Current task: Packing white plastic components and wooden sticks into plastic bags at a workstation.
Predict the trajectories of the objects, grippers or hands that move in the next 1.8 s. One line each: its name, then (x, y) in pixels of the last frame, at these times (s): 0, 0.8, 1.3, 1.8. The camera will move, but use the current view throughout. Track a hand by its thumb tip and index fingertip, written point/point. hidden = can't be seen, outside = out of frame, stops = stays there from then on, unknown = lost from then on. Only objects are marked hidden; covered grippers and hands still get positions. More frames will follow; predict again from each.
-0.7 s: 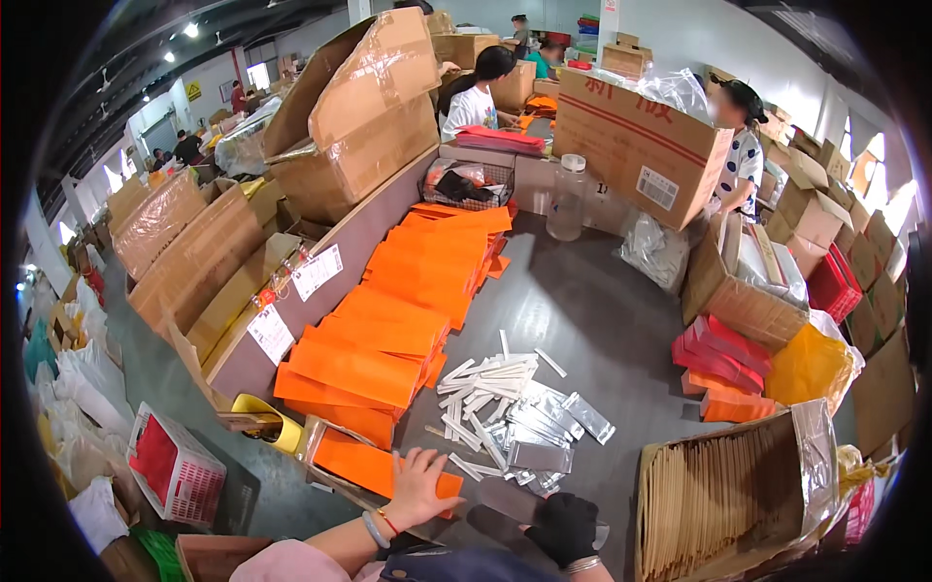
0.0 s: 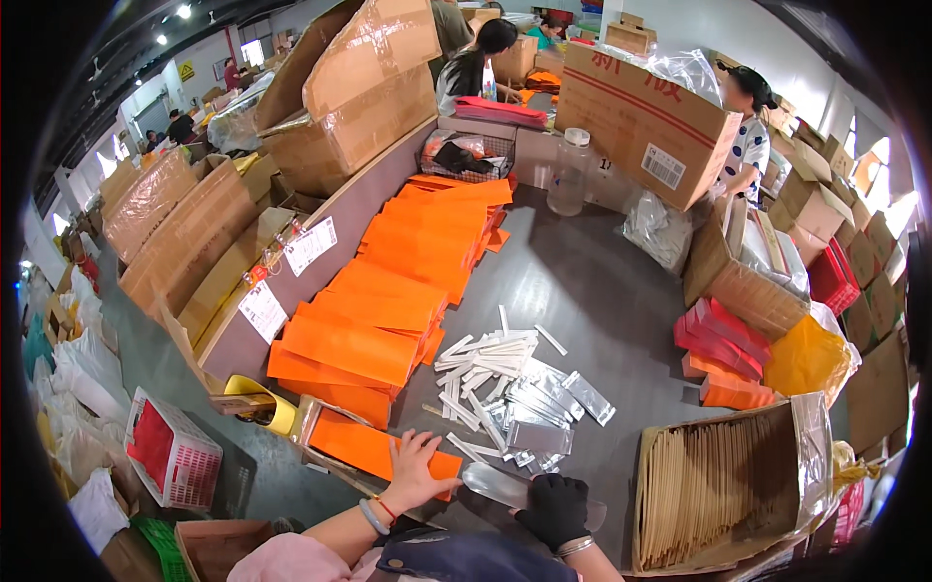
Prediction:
clear plastic bag: (530, 496) (518, 501) (502, 496) (502, 496)
white plastic strip: (482, 450) (482, 450) (477, 451) (525, 446)
left hand: (460, 485)/(438, 441) (460, 487)/(437, 441) (459, 451)/(456, 447) (511, 448)/(514, 442)
right hand: (513, 512)/(535, 488) (494, 517)/(510, 484) (646, 494)/(658, 482) (684, 517)/(690, 512)

